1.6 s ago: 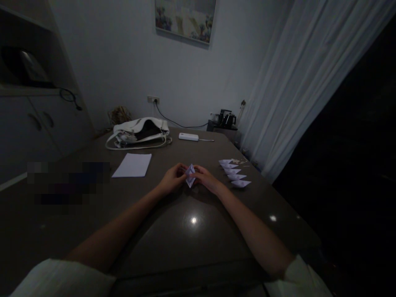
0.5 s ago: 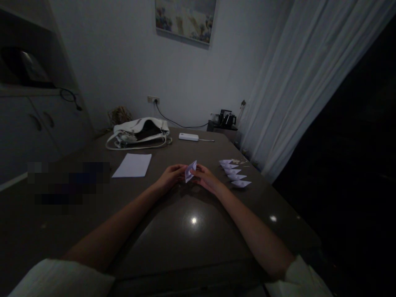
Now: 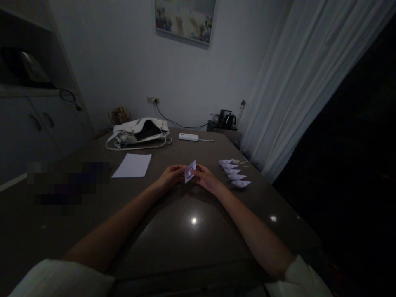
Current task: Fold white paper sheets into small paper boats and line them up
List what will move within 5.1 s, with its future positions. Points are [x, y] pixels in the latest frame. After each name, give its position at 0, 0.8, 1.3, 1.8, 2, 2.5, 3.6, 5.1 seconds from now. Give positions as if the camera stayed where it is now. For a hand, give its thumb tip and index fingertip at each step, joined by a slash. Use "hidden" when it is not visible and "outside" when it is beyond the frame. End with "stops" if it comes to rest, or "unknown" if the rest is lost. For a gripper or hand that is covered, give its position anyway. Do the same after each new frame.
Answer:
small white paper boat: [190, 172] [190, 171] [191, 171] [189, 170] [189, 172] [190, 173] [207, 163] [211, 161]
left hand: [188, 168]/[188, 169] [187, 174]/[187, 167] [187, 168]/[188, 168] [186, 168]/[187, 169] [187, 168]/[187, 169] [187, 165]/[189, 170] [200, 163]/[201, 164] [204, 160]/[208, 158]
right hand: [191, 172]/[191, 168] [192, 171]/[190, 167] [191, 171]/[191, 167] [194, 165]/[193, 168] [195, 166]/[195, 166] [197, 166]/[198, 166] [169, 205]/[170, 202] [168, 204]/[172, 203]

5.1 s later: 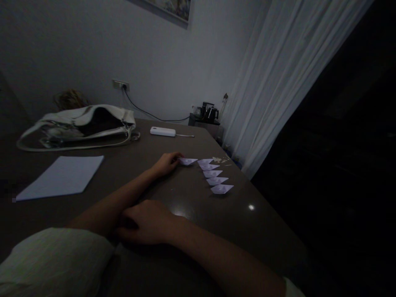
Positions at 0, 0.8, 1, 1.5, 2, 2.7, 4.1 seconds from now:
left hand: [180, 161]/[184, 158] [164, 158]/[170, 153] [133, 162]/[138, 158] [68, 196]/[81, 177] [65, 196]/[77, 182] [61, 197]/[72, 184] [67, 191]/[65, 189]

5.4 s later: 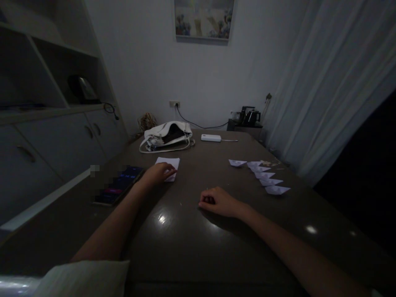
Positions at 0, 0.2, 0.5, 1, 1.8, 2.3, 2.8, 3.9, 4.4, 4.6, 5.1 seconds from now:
white paper sheet: [166, 168] [168, 168] [169, 167] [169, 168] [169, 166] [169, 164] [176, 165] [200, 173] [201, 177] [203, 182] [201, 194]
left hand: [176, 172]/[174, 171] [179, 174]/[172, 165] [180, 174]/[170, 163] [177, 173]/[172, 164] [174, 170]/[172, 163] [171, 165]/[174, 159] [178, 161]/[176, 164] [191, 184]/[192, 180] [194, 177]/[194, 175] [194, 177]/[196, 175] [198, 186]/[200, 183]
right hand: [200, 206]/[203, 207] [200, 206]/[203, 207] [200, 206]/[203, 207] [200, 206]/[203, 207] [200, 206]/[203, 207] [200, 206]/[203, 207] [200, 206]/[203, 207] [212, 176]/[210, 174] [213, 177]/[209, 174] [214, 177]/[210, 175] [213, 185]/[203, 183]

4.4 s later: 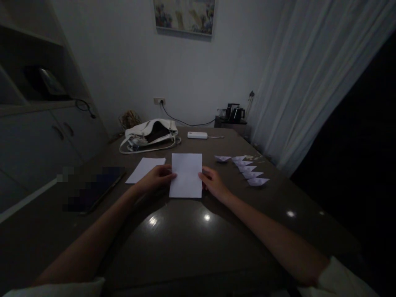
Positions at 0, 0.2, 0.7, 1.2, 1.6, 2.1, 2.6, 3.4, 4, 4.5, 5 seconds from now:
white paper sheet: [186, 175] [188, 180] [186, 192] stops
left hand: [178, 176]/[178, 174] [178, 176]/[181, 174] [183, 185]/[186, 181] [183, 188]/[185, 184] [182, 188]/[185, 182] [181, 188]/[185, 181] [181, 187]/[184, 181] [182, 187]/[185, 182] [181, 187]/[184, 183] [181, 188]/[185, 183] [182, 193]/[185, 184]
right hand: [198, 174]/[194, 171] [199, 175]/[195, 173] [198, 182]/[188, 181] [194, 182]/[189, 179] [192, 186]/[189, 178] [195, 188]/[191, 180] [196, 190]/[193, 182] stops

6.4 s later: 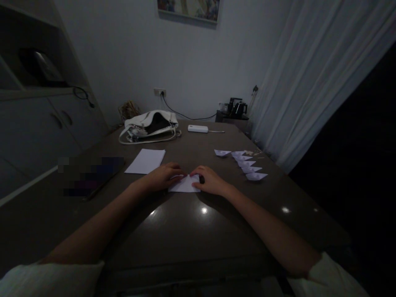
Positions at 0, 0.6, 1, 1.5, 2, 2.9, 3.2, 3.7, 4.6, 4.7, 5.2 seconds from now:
left hand: [182, 178]/[188, 176] [182, 179]/[187, 176] [182, 181]/[187, 176] [181, 181]/[187, 175] [181, 181]/[186, 176] [181, 181]/[186, 176] [182, 179]/[187, 176] [181, 176]/[184, 175] [172, 175]/[174, 176] [172, 175]/[174, 176] [176, 174]/[170, 176]

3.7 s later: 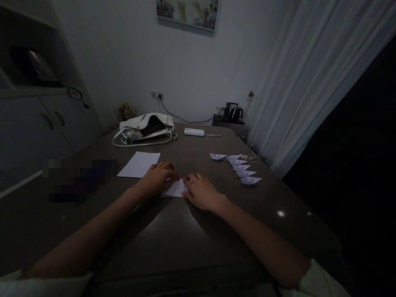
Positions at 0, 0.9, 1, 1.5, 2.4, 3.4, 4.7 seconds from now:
white paper sheet: [176, 188] [176, 188] [176, 188] [176, 188] [177, 189] [199, 196] [186, 190]
left hand: [176, 180]/[178, 179] [166, 179]/[169, 180] [166, 179]/[168, 180] [171, 178]/[164, 180] [171, 178]/[168, 179] [180, 191]/[188, 195] [181, 197]/[187, 181]
right hand: [183, 193]/[183, 180] [186, 188]/[184, 181] [186, 188]/[184, 181] [185, 188]/[184, 181] [196, 179]/[195, 181] [197, 178]/[195, 177] [195, 179]/[195, 176]

